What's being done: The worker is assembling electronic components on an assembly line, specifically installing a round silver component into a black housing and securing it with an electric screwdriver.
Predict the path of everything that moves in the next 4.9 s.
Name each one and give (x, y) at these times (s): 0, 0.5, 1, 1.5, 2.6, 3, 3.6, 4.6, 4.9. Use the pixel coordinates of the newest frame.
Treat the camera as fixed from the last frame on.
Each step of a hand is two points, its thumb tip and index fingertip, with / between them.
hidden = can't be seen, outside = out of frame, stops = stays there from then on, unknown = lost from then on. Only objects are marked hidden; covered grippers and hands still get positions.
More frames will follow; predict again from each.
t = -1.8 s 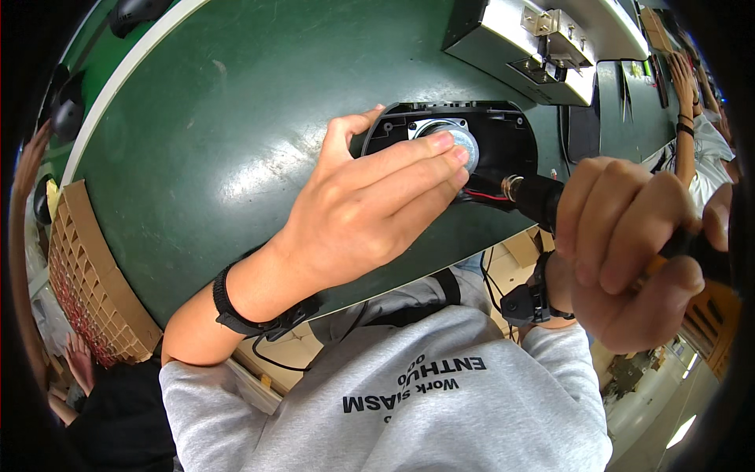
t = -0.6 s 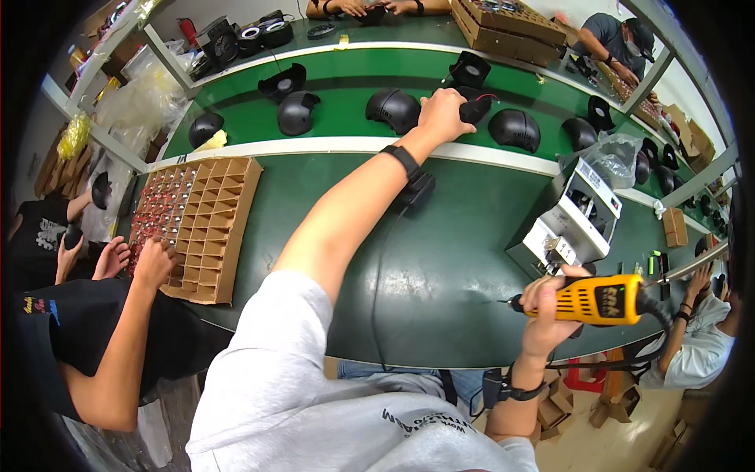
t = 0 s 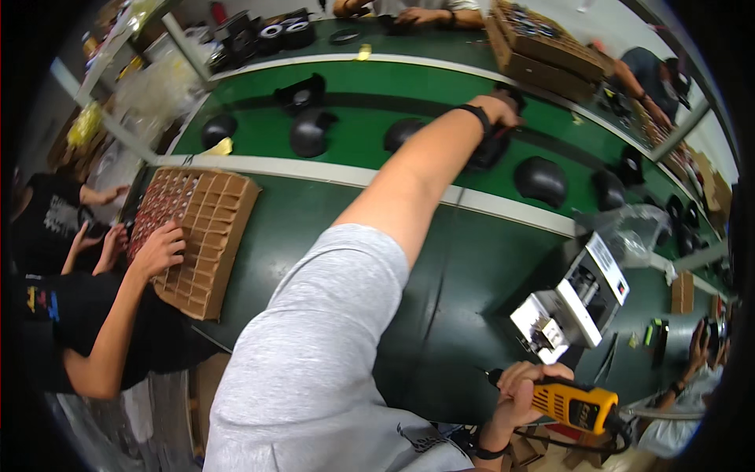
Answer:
yellow electric screwdriver: (564, 401) (520, 429) (478, 458) outside (521, 419) (521, 419) (521, 419) (521, 419) (565, 381)
black housing with silver speaker: (301, 93) (301, 93) (296, 95) (242, 217) (444, 334) (469, 363) stops
left hand: (523, 125)/(508, 113) (367, 71)/(374, 36) (329, 106)/(320, 89) (337, 178)/(352, 122) (436, 349)/(478, 302) (454, 390)/(492, 330) (444, 380)/(483, 345) (445, 379)/(482, 344) (439, 379)/(464, 366)
right hand: (527, 380)/(550, 366) (537, 373)/(558, 356) (542, 354)/(560, 350) (580, 339)/(598, 320) (486, 312)/(495, 300) (481, 353)/(493, 346) (461, 372)/(483, 363) (463, 370)/(483, 355) (507, 381)/(519, 366)

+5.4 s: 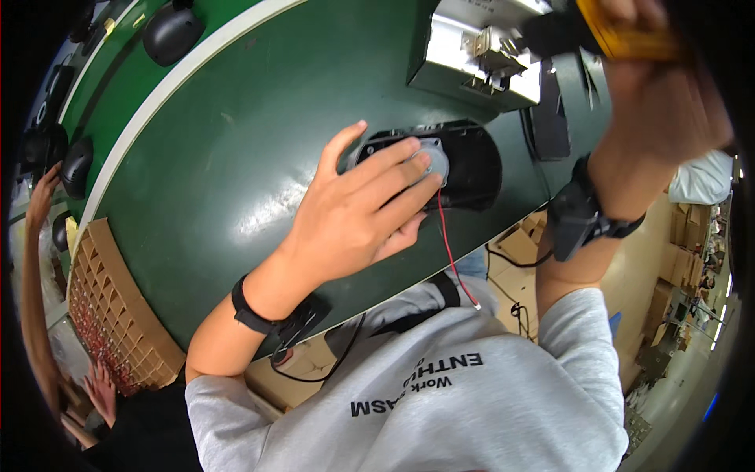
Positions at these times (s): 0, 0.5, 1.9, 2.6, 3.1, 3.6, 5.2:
yellow electric screwdriver: (619, 29) (649, 45) (540, 125) (674, 109) (656, 49) (614, 196) hidden
black housing with silver speaker: (434, 165) (428, 163) (411, 165) (422, 169) (426, 168) (429, 161) (272, 72)
left hand: (405, 212)/(431, 182) (418, 218)/(437, 190) (436, 213)/(441, 196) (430, 209)/(444, 188) (419, 216)/(442, 186) (419, 216)/(443, 186) (313, 119)/(305, 72)

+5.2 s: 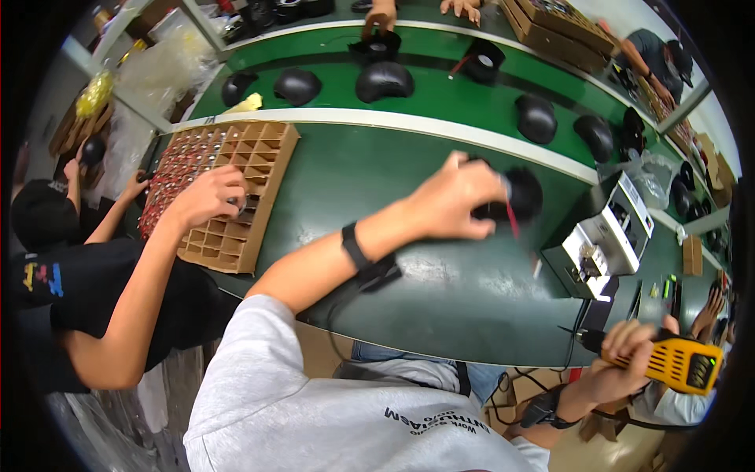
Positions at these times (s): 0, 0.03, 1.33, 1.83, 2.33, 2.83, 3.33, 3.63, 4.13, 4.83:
yellow electric screwdriver: (661, 356) (652, 346) (679, 233) stops
black housing with silver speaker: (501, 195) (494, 168) (540, 115) stops
left hand: (487, 229)/(505, 204) (483, 199)/(498, 171) (479, 209)/(473, 222) (463, 201)/(462, 210) (466, 199)/(479, 202) (455, 197)/(484, 178) (481, 184)/(484, 147) (473, 169)/(477, 129) (485, 163)/(489, 138) (461, 148)/(526, 153)
right hand: (645, 342)/(664, 308) (638, 331)/(657, 299) (545, 300)/(520, 296) (534, 308)/(536, 315) (530, 305)/(529, 294) (524, 307)/(511, 296) (504, 288)/(505, 276) (502, 216)/(516, 177) (496, 172)/(509, 148) (475, 183)/(495, 154)

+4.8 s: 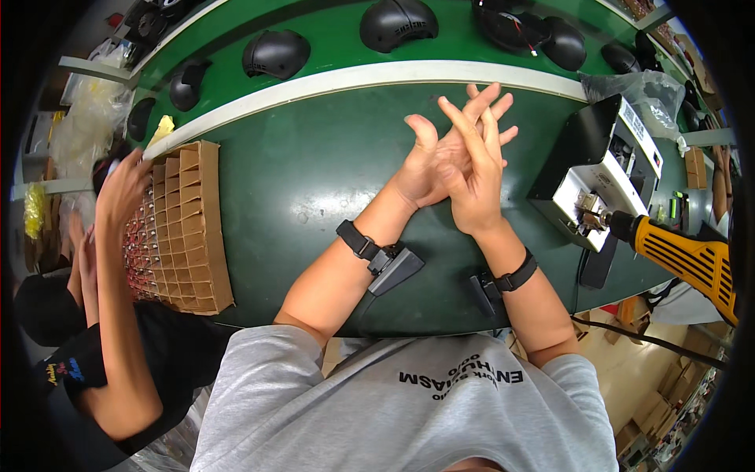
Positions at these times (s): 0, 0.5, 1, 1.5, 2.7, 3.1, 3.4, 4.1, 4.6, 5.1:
yellow electric screwdriver: (682, 257) (682, 257) (682, 257) (682, 257) (682, 257) (682, 257) (682, 257) (682, 257) (677, 265) (672, 273)
black housing with silver speaker: hidden (218, 35) (218, 35) (242, 25) (534, 280) (527, 264) stops
left hand: (395, 113)/(491, 84) (447, 133)/(497, 91) (302, 19)/(282, 12) (242, 29)/(219, 27) (501, 290)/(543, 237) (497, 282)/(534, 224) (497, 281)/(535, 225) (495, 279)/(535, 228) (493, 283)/(517, 268) (493, 280)/(515, 273)
right hand: (428, 147)/(448, 102) (465, 152)/(443, 107) (435, 128)/(449, 93) (415, 126)/(424, 104) (513, 268)/(539, 258) (512, 264)/(535, 250) (512, 264)/(536, 251) (513, 263)/(537, 249) (641, 278)/(645, 249) (712, 252)/(728, 204)

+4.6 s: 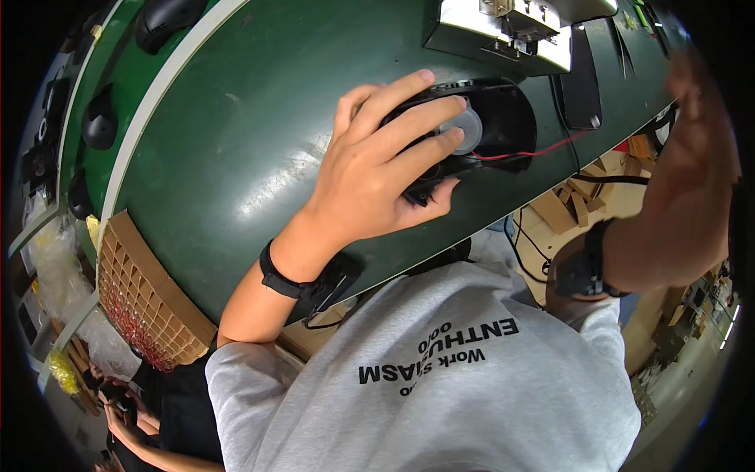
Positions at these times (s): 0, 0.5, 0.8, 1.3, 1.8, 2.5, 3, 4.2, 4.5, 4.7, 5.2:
yellow electric screwdriver: hidden hidden hidden (704, 147) (636, 98) (600, 90) (721, 150) hidden hidden hidden hidden
black housing with silver speaker: (462, 130) (453, 135) (452, 132) (451, 128) (452, 124) (451, 124) (457, 131) (453, 125) (453, 122) (448, 123) (454, 122)
left hand: (435, 176)/(454, 143) (434, 173)/(457, 151) (444, 185)/(460, 151) (451, 164)/(465, 146) (459, 163)/(470, 143) (459, 182)/(463, 158) (453, 169)/(470, 148) (432, 170)/(458, 138) (436, 171)/(458, 136) (439, 171)/(459, 137) (442, 174)/(463, 136)

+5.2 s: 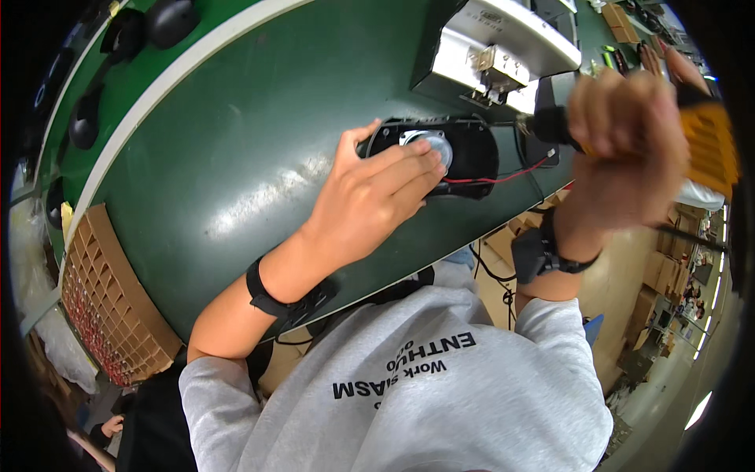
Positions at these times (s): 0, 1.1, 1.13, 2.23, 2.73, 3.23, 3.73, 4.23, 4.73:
yellow electric screwdriver: (661, 136) (604, 196) (604, 196) (591, 213) (587, 219) (582, 225) (575, 242) (569, 222) (629, 209)
right hand: (661, 103)/(646, 38) (601, 177)/(613, 110) (603, 179)/(615, 113) (582, 219)/(604, 158) unknown

